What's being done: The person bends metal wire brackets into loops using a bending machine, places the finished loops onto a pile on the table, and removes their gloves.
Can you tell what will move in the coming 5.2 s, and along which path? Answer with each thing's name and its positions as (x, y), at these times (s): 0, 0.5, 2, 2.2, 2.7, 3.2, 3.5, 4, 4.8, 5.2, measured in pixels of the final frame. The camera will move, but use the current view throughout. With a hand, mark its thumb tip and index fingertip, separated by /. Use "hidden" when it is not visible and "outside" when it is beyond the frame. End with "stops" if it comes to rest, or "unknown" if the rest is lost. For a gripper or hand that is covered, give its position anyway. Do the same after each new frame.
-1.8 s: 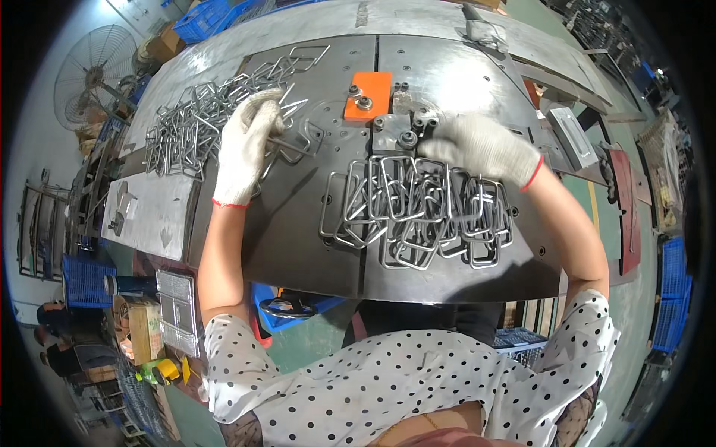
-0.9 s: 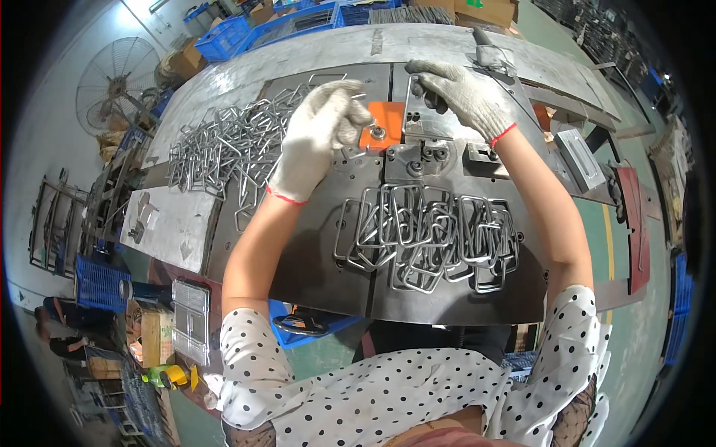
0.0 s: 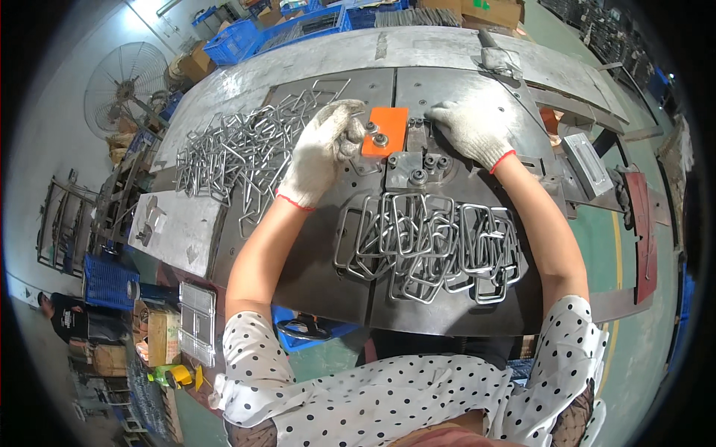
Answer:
metal wire bracket: (365, 152) (415, 131) (418, 136) (419, 136) (419, 136) (420, 137) (421, 137) (415, 137) (419, 138) (422, 137)
left hand: (344, 111)/(361, 108) (416, 101)/(429, 106) (420, 108)/(427, 111) (420, 107)/(428, 111) (421, 105)/(430, 109) (421, 109)/(432, 111) (422, 110)/(433, 110) (346, 74)/(350, 75) (264, 153)/(264, 141) (268, 140)/(265, 129)

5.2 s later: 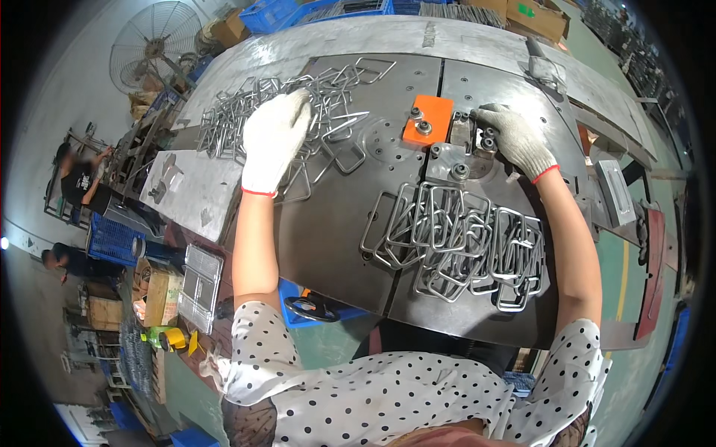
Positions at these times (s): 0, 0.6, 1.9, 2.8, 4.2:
metal wire bracket: (462, 132) (464, 131) (553, 269) (562, 274) (553, 272)
metal wire bracket: hidden (334, 128) (347, 143) (376, 150) (437, 109)
left hand: (307, 108)/(305, 96) (330, 118)/(330, 106) (351, 114)/(352, 100) (375, 119)/(380, 105) (422, 60)/(431, 62)
right hand: (497, 131)/(478, 112) (482, 112)/(475, 103) (535, 226)/(543, 226) (565, 251)/(565, 236) (477, 109)/(476, 97)

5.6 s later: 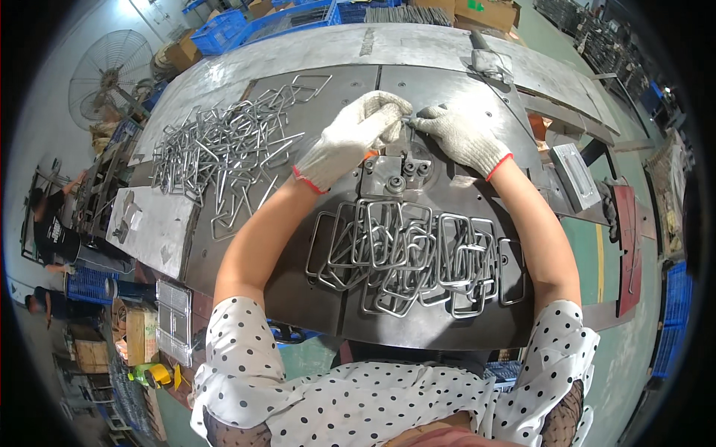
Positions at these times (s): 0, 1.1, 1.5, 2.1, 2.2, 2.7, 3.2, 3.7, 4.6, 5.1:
left hand: (393, 109)/(403, 112) (400, 111)/(410, 112) (400, 111)/(411, 113) (398, 112)/(409, 112) (400, 112)/(411, 112) (402, 113)/(412, 113) (401, 113)/(413, 112) (343, 66)/(357, 65) (268, 167)/(271, 137) (247, 144)/(241, 122)
right hand: (431, 132)/(415, 124) (435, 130)/(411, 119) (430, 130)/(412, 123) (435, 131)/(412, 121) (438, 131)/(414, 120) (439, 134)/(418, 122) (439, 134)/(415, 120) (439, 134)/(416, 119) (380, 112)/(403, 114) (370, 101)/(396, 98)

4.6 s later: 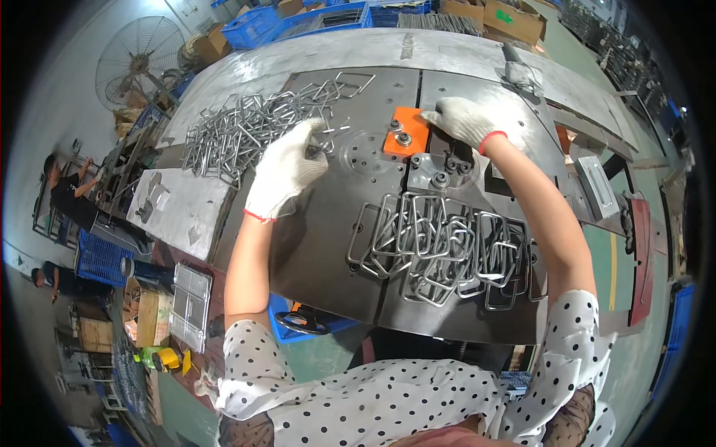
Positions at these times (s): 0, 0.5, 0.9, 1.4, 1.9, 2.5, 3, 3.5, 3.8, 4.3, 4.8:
metal wire bracket: (440, 134) (441, 132) (543, 266) stops
metal wire bracket: (322, 143) (321, 148) (364, 170) (439, 125) (418, 125) (435, 135) (443, 137) stops
left hand: (317, 155)/(322, 126) (300, 130)/(295, 108) (339, 139)/(338, 119) (447, 119)/(451, 102) (403, 76)/(409, 72) (439, 101)/(446, 97) (449, 115)/(458, 115) stops
right hand: (424, 114)/(444, 119) (421, 102)/(441, 102) (514, 227)/(531, 224) (466, 138)/(462, 115) (447, 115)/(447, 120) (475, 140)/(456, 127) stops

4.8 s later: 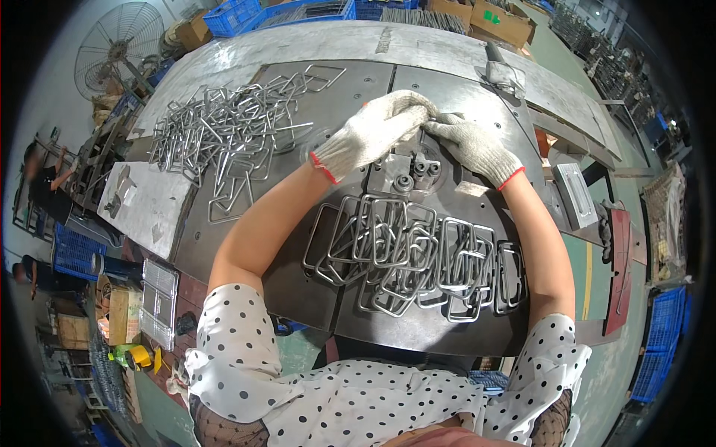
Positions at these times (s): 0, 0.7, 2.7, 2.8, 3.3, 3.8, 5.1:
metal wire bracket: (413, 137) (413, 137) (411, 141) (409, 134) (399, 132) (495, 260) hidden
metal wire bracket: hidden hidden (265, 113) (288, 128) (306, 153) (344, 161) (388, 125)
left hand: (422, 116)/(431, 117) (420, 116)/(430, 116) (263, 92)/(267, 78) (279, 120)/(285, 104) (290, 140)/(296, 125) (328, 144)/(335, 130) (370, 71)/(376, 69)
right hand: (445, 142)/(426, 126) (445, 142)/(426, 126) (442, 133)/(430, 118) (407, 115)/(414, 113) (387, 101)/(405, 99) (487, 226)/(504, 219) (415, 106)/(409, 106)

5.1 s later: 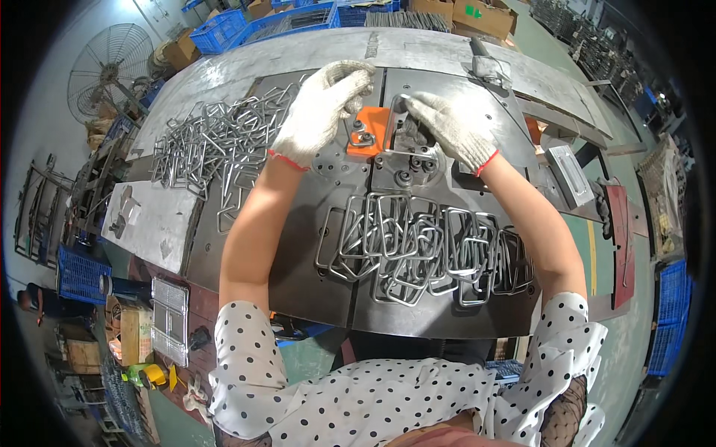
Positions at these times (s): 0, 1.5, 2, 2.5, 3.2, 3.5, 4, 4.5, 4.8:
metal wire bracket: (386, 125) (412, 135) stops
left hand: (366, 75)/(371, 73) (416, 113)/(427, 111) stops
right hand: (410, 106)/(404, 106) (435, 138)/(416, 124) (440, 132)/(415, 123) stops

